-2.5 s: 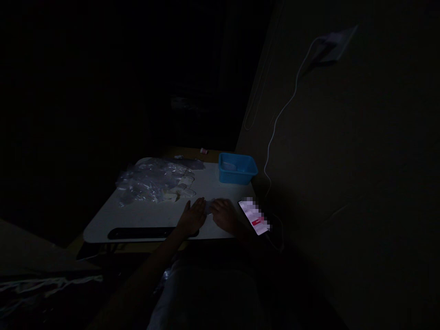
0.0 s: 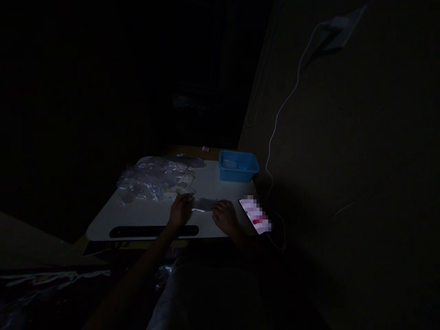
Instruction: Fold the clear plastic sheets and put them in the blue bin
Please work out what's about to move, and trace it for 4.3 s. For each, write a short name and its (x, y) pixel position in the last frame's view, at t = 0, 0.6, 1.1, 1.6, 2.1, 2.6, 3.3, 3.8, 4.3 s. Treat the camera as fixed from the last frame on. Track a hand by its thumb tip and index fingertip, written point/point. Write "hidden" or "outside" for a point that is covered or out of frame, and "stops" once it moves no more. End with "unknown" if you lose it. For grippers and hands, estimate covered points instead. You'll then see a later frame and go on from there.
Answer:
left hand: (187, 198)/(193, 193) (181, 195)/(189, 194) (194, 202)/(196, 195) (202, 211)/(206, 198) (202, 212)/(206, 200) unknown
right hand: (213, 213)/(210, 213) (215, 203)/(211, 196) (215, 203)/(210, 197) (203, 209)/(205, 197) (201, 211)/(204, 198) unknown

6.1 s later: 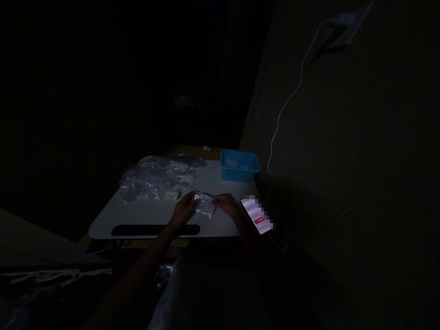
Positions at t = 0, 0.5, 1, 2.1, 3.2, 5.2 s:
clear plastic sheet: (204, 204) (204, 205) (204, 202) (205, 196) (233, 163) (230, 162)
right hand: (211, 202)/(211, 204) (209, 202)/(210, 205) (208, 205)/(209, 207) (211, 201)/(212, 205) (236, 162)/(238, 162) (228, 153)/(227, 152)

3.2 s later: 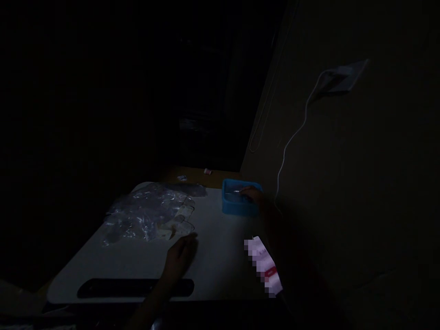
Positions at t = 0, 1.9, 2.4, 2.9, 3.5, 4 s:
clear plastic sheet: hidden hidden hidden (138, 208) (149, 193) (192, 246)
left hand: (193, 241)/(195, 237) (193, 241)/(196, 239) (159, 239)/(162, 234) (134, 203)/(133, 201) (149, 174)/(150, 179) (184, 211)/(186, 215)
right hand: (240, 193)/(241, 194) (231, 184)/(230, 182) (190, 240)/(186, 240) (200, 254)/(195, 253) (200, 241)/(194, 234) unknown

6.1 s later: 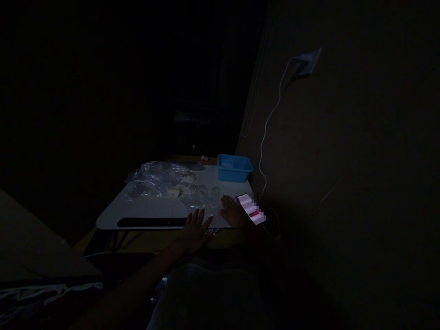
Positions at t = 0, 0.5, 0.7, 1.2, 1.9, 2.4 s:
left hand: (211, 233)/(212, 217) (210, 240)/(213, 222) (210, 237)/(212, 221) (203, 211)/(204, 203) (201, 212)/(198, 200) (201, 213)/(198, 201)

